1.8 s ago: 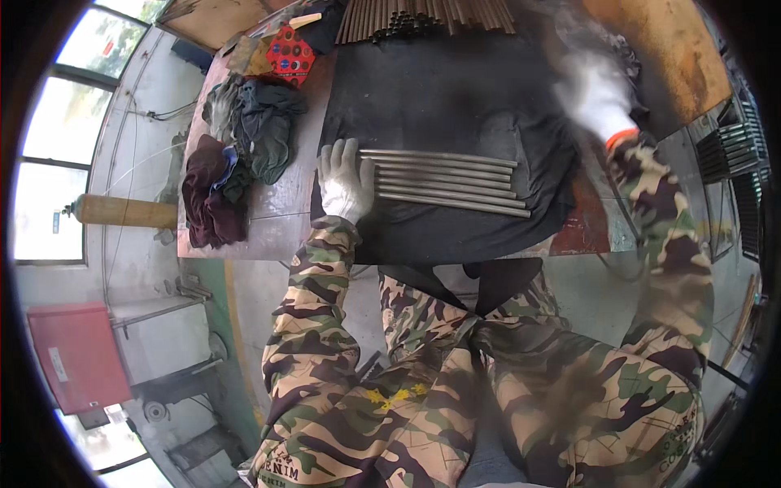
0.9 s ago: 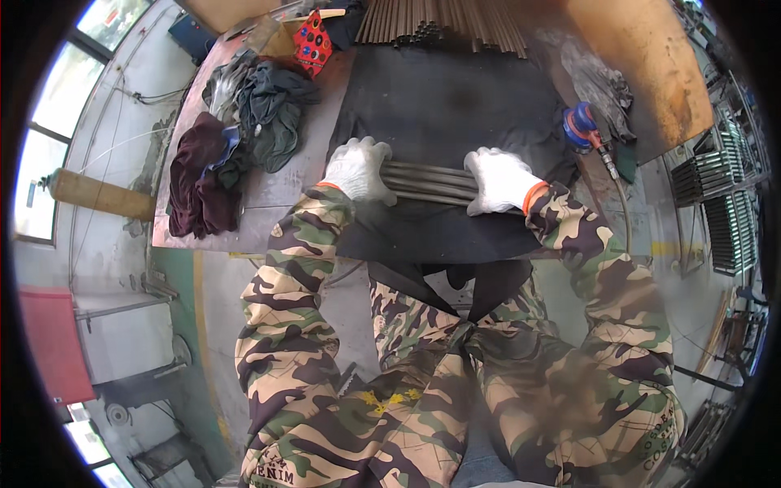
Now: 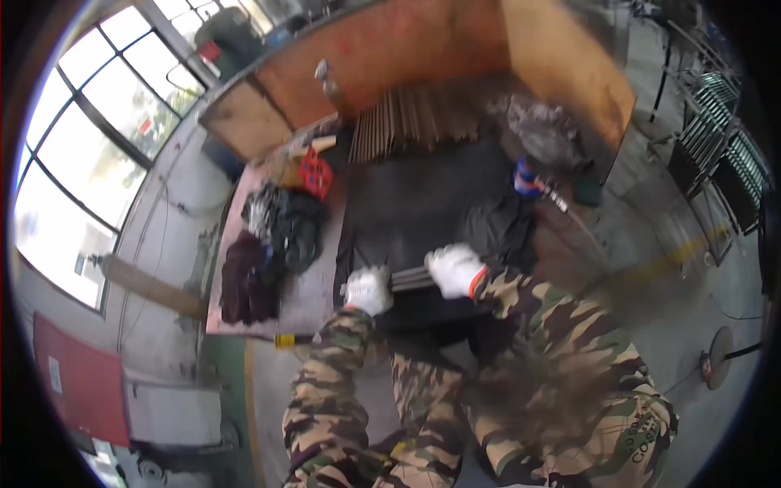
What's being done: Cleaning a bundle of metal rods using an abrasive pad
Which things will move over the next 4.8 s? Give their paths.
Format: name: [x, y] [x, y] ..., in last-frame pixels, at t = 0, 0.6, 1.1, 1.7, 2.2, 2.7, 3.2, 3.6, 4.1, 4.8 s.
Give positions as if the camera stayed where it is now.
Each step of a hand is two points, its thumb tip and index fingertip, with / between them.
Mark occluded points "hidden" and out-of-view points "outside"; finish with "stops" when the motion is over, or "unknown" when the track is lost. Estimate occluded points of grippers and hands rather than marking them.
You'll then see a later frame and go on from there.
bundle of metal rods: [411, 278] [416, 255] [521, 174] [549, 161] [470, 224] [435, 239] [432, 243] [432, 241] [431, 243] [439, 242]
large black cloth: [433, 220] [433, 220] [438, 235] [430, 237] [425, 230] stops
left hand: [384, 293]/[383, 278] [375, 253]/[380, 227] [398, 315]/[375, 282] [381, 335]/[361, 302] [416, 291]/[403, 266] [382, 269]/[379, 259] [405, 271]/[383, 236] [412, 271]/[382, 230] [407, 274]/[388, 233] [402, 265]/[384, 234]
right hand: [446, 280]/[438, 266] [457, 268]/[449, 248] [512, 226]/[513, 211] [523, 227]/[523, 216] [409, 272]/[411, 259] [405, 309]/[402, 308] [476, 229]/[472, 194] [478, 236]/[469, 193] [476, 239]/[468, 202] [525, 166]/[531, 139]

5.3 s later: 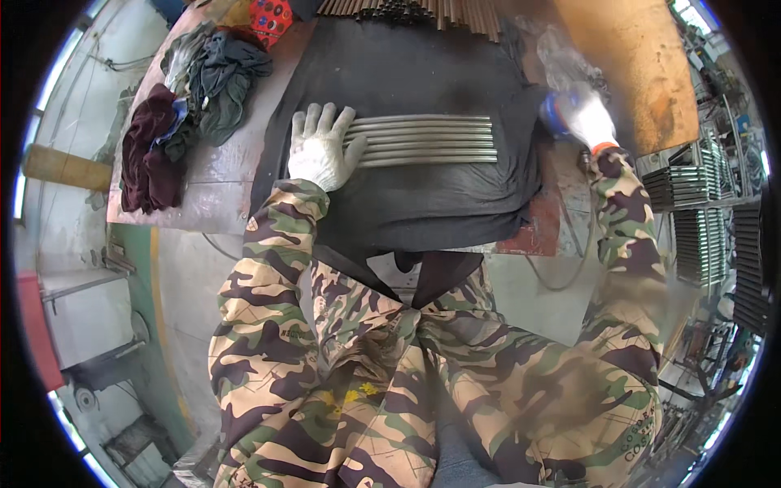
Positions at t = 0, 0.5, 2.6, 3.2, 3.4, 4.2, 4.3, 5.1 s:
bundle of metal rods: [409, 140] [412, 136] [407, 133] [402, 138] [386, 148] [411, 135] [408, 134] [402, 131]
blue pneumatic sander with abrasive pad: [558, 113] [520, 132] [468, 119] [468, 122] [446, 143] [443, 119] [444, 110] [437, 128]
left hand: [363, 141]/[351, 108] [357, 132]/[351, 105] [364, 112]/[351, 88] [372, 118]/[356, 89] [365, 127]/[348, 97] [373, 119]/[359, 94] [372, 118]/[357, 94] [370, 113]/[352, 91]
right hand: [566, 98]/[573, 89] [520, 113]/[525, 97] [473, 103]/[476, 92] [481, 110]/[484, 97] [468, 122]/[470, 108] [451, 109]/[451, 95] [451, 101]/[451, 88] [432, 117]/[431, 102]

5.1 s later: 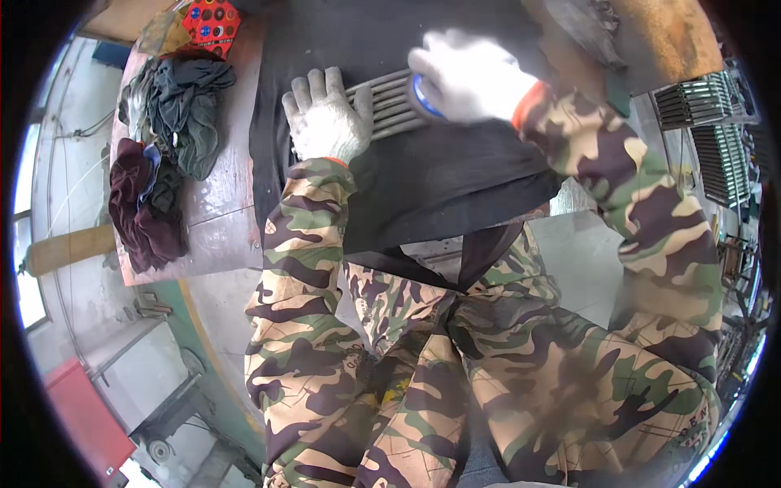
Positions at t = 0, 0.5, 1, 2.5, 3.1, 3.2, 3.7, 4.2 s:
blue pneumatic sander with abrasive pad: [431, 93] [424, 71] [407, 94] [475, 83] [462, 71] [472, 84] [464, 63] [450, 78]
right hand: [423, 81]/[417, 65] [418, 64]/[416, 52] [411, 74]/[403, 63] [476, 90]/[451, 56] [485, 88]/[460, 48] [491, 97]/[461, 57] [486, 86]/[463, 47] [464, 83]/[446, 58]

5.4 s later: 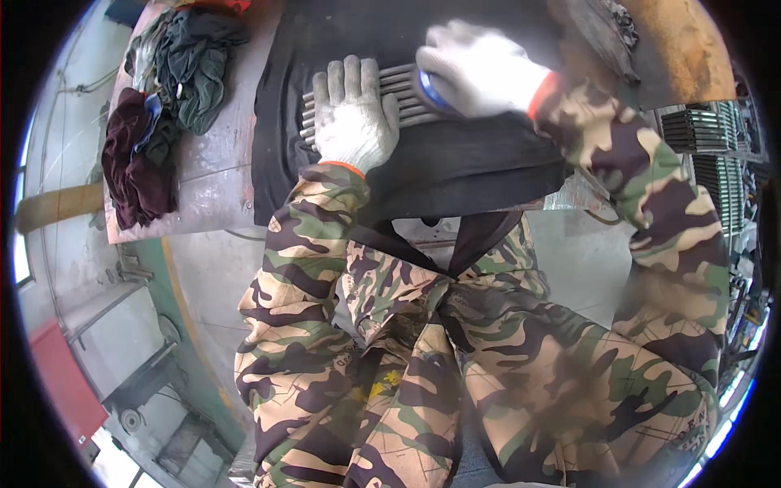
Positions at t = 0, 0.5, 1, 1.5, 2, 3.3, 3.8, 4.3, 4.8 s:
bundle of metal rods: [406, 95] [419, 89] [409, 89] [440, 78] [415, 85] [426, 88] [427, 90] [421, 89] [405, 90]
blue pneumatic sander with abrasive pad: [434, 88] [451, 70] [454, 63] [509, 58] [484, 82] [507, 76] [501, 71] [493, 52] [456, 77]
left hand: [387, 98]/[371, 59] [383, 78]/[368, 52] [385, 76]/[367, 48] [380, 70]/[361, 38] [354, 72]/[334, 43] [372, 76]/[349, 40] [371, 90]/[349, 52] [371, 87]/[349, 51] [373, 76]/[348, 41]
right hand: [434, 71]/[426, 55] [449, 58]/[447, 46] [462, 46]/[458, 35] [493, 36]/[487, 25] [479, 59]/[479, 46] [508, 53]/[503, 42] [501, 48]/[500, 41] [495, 35]/[489, 25] [470, 51]/[460, 39]

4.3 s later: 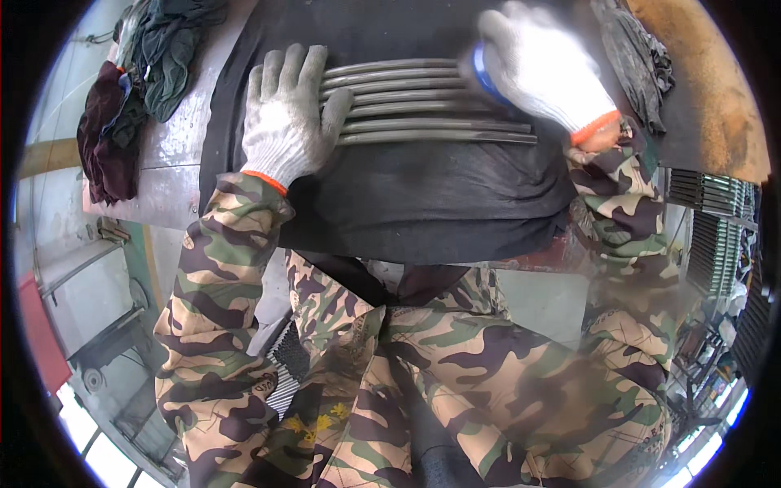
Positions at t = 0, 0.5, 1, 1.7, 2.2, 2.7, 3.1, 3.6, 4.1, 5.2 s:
bundle of metal rods: [397, 101] [379, 100] [391, 90] [396, 90] [371, 85] [387, 95] [400, 86] [396, 83] [384, 89] [399, 78]
blue pneumatic sander with abrasive pad: [489, 70] [437, 94] [455, 66] [443, 71] [399, 83] [448, 68] [469, 84] [473, 92] [462, 72] [495, 83]
left hand: [340, 92]/[321, 48] [344, 80]/[324, 36] [346, 67]/[324, 26] [347, 71]/[329, 28] [325, 64]/[315, 28] [334, 73]/[320, 35] [351, 91]/[330, 29] [367, 119]/[338, 44] [370, 126]/[332, 51] [386, 108]/[345, 30]
right hand: [496, 49]/[491, 37] [459, 65]/[450, 49] [455, 45]/[459, 35] [433, 52]/[440, 42] [397, 54]/[401, 39] [446, 46]/[451, 34] [477, 56]/[486, 46] [481, 64]/[491, 56] [476, 45]/[487, 38] [508, 53]/[510, 41]

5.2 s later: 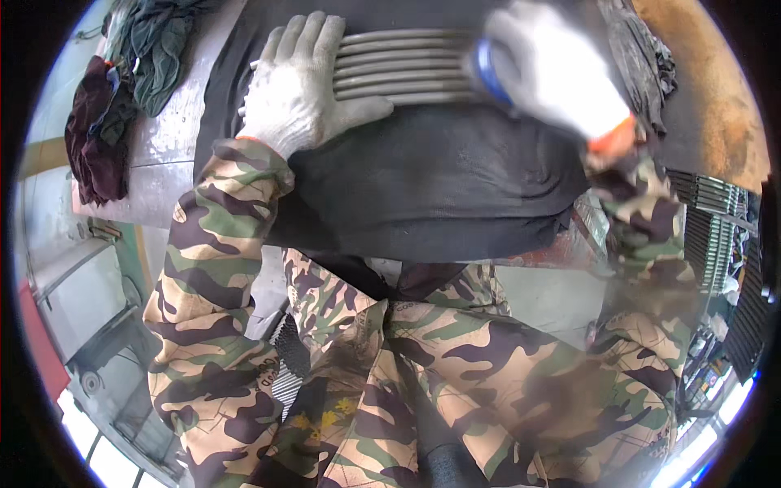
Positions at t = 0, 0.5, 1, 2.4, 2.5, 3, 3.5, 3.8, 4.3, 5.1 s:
bundle of metal rods: [393, 67] [388, 64] [382, 71] [372, 66] [389, 60] [383, 58] [379, 58] [380, 57] [392, 62] [382, 61]
blue pneumatic sander with abrasive pad: [492, 71] [498, 35] [489, 62] [429, 48] [455, 28] [432, 49] [427, 33] [433, 23] [459, 49] [466, 49]
left hand: [379, 97]/[338, 19] [383, 94]/[341, 13] [380, 101]/[336, 20] [381, 92]/[338, 10] [384, 94]/[342, 13] [366, 48]/[335, 8] [350, 48]/[322, 10] [356, 43]/[330, 4] [355, 55]/[332, 12] [336, 59]/[312, 13]
right hand: [504, 40]/[506, 29] [508, 13]/[511, 7] [490, 31]/[484, 19] [437, 17]/[433, 3] outside [440, 20]/[435, 5] [421, 3]/outside outside [466, 23]/[461, 6] [479, 30]/[476, 16]

